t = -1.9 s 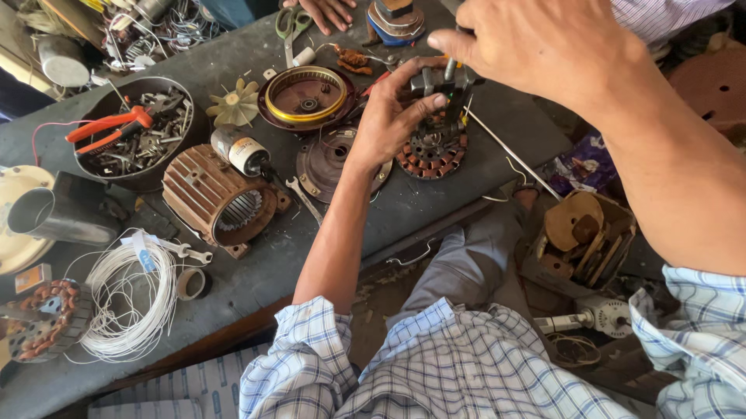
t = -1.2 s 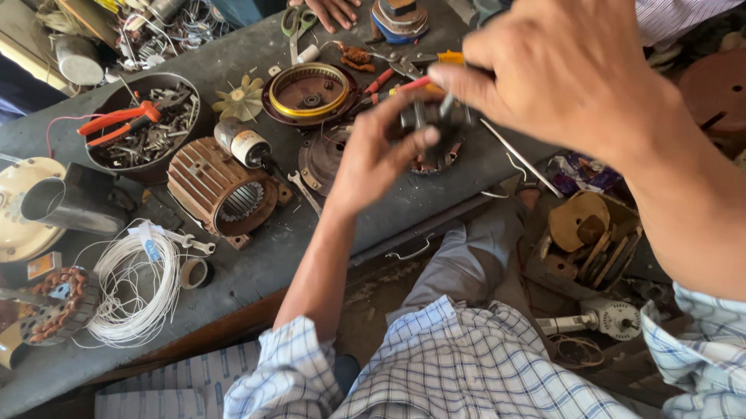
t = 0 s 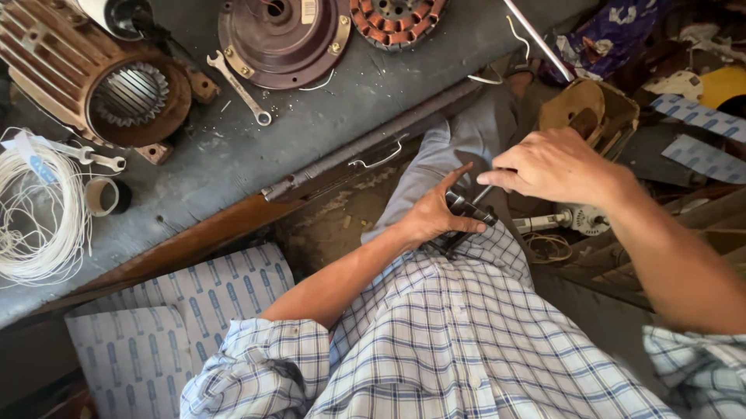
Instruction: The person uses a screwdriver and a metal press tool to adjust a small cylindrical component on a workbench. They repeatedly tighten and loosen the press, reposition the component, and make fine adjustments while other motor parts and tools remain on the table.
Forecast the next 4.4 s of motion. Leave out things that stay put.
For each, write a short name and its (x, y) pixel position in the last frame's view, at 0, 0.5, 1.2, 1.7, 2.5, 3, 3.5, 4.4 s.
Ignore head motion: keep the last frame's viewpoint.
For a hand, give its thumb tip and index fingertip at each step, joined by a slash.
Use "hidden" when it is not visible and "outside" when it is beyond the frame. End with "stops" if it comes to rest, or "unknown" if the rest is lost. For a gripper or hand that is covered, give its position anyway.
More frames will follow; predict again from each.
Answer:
left hand: (483, 234)/(472, 162) (481, 240)/(476, 170) (456, 167)/(484, 186) (454, 165)/(483, 185) (452, 161)/(487, 186) (451, 163)/(484, 184) (446, 164)/(482, 178) (449, 163)/(483, 175)
right hand: (485, 183)/(508, 175) (478, 196)/(496, 184) (486, 189)/(481, 181) (480, 194)/(475, 184) (478, 195)/(473, 189) (481, 198)/(475, 190) (487, 198)/(481, 190) (489, 196)/(483, 186)

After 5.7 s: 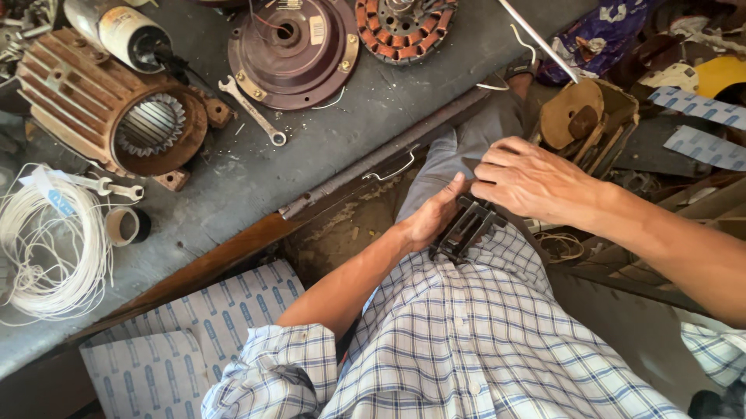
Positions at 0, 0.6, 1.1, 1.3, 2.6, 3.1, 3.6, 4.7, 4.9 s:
right hand: (498, 199)/(492, 192) (501, 199)/(491, 192) (498, 203)/(492, 192) (497, 207)/(489, 187) (508, 184)/(521, 173) (510, 179)/(524, 167) (511, 179)/(525, 168) (511, 179)/(526, 174) (518, 190)/(514, 170)

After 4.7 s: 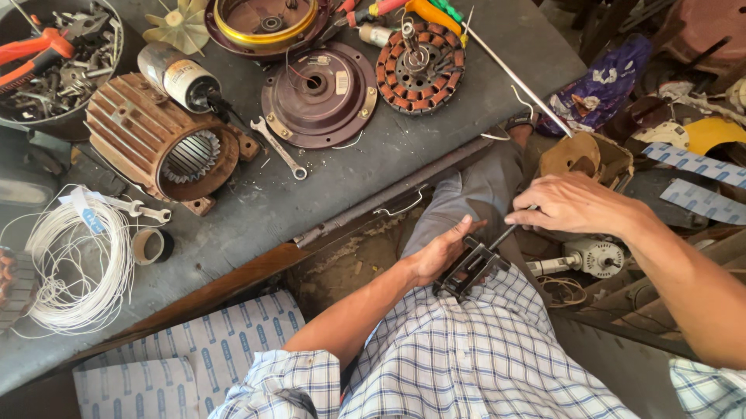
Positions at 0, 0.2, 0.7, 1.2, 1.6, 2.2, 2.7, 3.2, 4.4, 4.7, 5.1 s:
left hand: (464, 213)/(488, 224) (464, 214)/(487, 223) (465, 214)/(488, 224) (465, 214)/(487, 224) (464, 215)/(488, 225) (466, 215)/(489, 224) (466, 213)/(489, 223) (469, 215)/(492, 225) (468, 216)/(490, 223) (491, 248)/(489, 220) (496, 273)/(500, 236)
right hand: (512, 221)/(525, 217) (519, 231)/(515, 213) (520, 233)/(514, 213) (517, 235)/(517, 213) (519, 230)/(520, 214) (518, 232)/(519, 210) (523, 230)/(524, 209) (522, 230)/(525, 211) (521, 220)/(537, 212) (526, 231)/(525, 212) (519, 222)/(537, 214)

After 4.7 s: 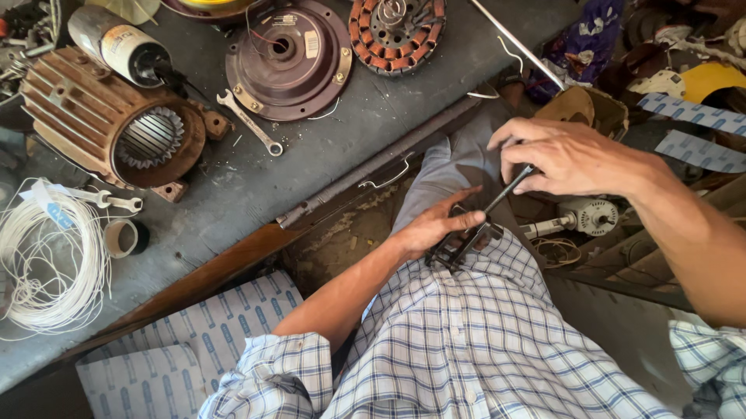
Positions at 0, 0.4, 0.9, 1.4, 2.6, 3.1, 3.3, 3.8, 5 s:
black metal bearing puller with threaded screw: (470, 233) (470, 231) (468, 228) (470, 226) (473, 227) (471, 231) (466, 230) (461, 224) outside
left hand: (480, 217)/(478, 188) (487, 243)/(490, 204) (483, 243)/(487, 191) (482, 246)/(487, 193) (484, 248)/(489, 195) (482, 252)/(489, 197) (472, 252)/(485, 199) (458, 251)/(469, 187) outside
right hand: (515, 197)/(514, 178) (508, 188)/(527, 179) (507, 186)/(526, 171) (510, 193)/(513, 168) (514, 192)/(515, 170) (519, 194)/(511, 170) (527, 192)/(514, 153) (460, 235)/(464, 212) outside

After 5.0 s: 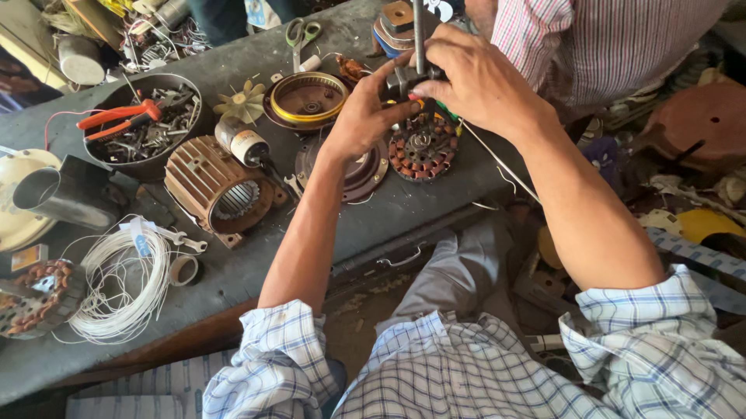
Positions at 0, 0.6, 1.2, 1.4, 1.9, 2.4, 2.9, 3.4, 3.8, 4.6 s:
black metal bearing puller with threaded screw: (420, 87) (413, 95) (415, 103) (415, 103) (419, 102) (433, 98) (438, 94) (444, 95) stops
left hand: (419, 110)/(413, 52) (412, 120)/(407, 70) (412, 126)/(408, 73) (414, 126)/(409, 75) (419, 127)/(413, 75) (431, 121)/(427, 74) (425, 127)/(425, 94) stops
right hand: (415, 92)/(426, 60) (409, 103)/(416, 76) (411, 109)/(419, 86) (413, 107)/(420, 83) (419, 107)/(427, 85) (435, 100)/(443, 78) (440, 98)/(454, 75) (438, 108)/(443, 57) (445, 112)/(441, 65) (459, 135)/(457, 138)

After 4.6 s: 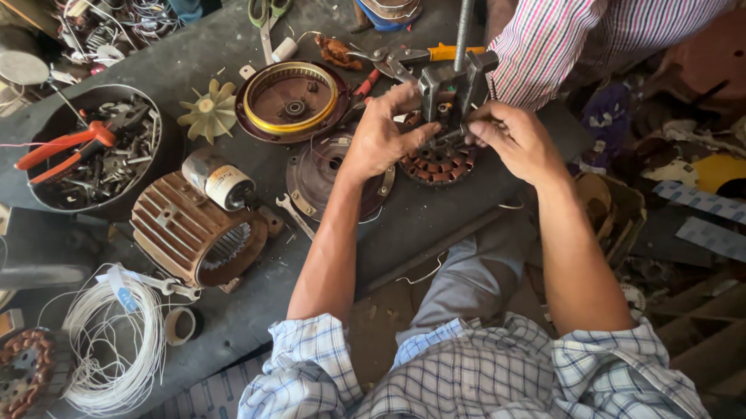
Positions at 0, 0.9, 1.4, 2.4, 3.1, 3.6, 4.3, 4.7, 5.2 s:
black metal bearing puller with threaded screw: (455, 88) (452, 92) (454, 93) (453, 91) (454, 90) (455, 92) (459, 87) (469, 94) (447, 100)
left hand: (437, 130)/(432, 88) (438, 132)/(442, 87) (438, 136)/(444, 91) (439, 134)/(444, 90) (440, 133)/(445, 89) (442, 133)/(445, 87) (444, 131)/(445, 91) (448, 136)/(444, 92) (431, 142)/(437, 112)
right hand: (473, 127)/(470, 130) (467, 112)/(464, 107) (472, 114)/(469, 118) (469, 117)/(463, 114) (474, 110)/(472, 111) (473, 112)/(472, 113) (462, 123)/(463, 111) (465, 126)/(467, 103) (455, 132)/(462, 113)

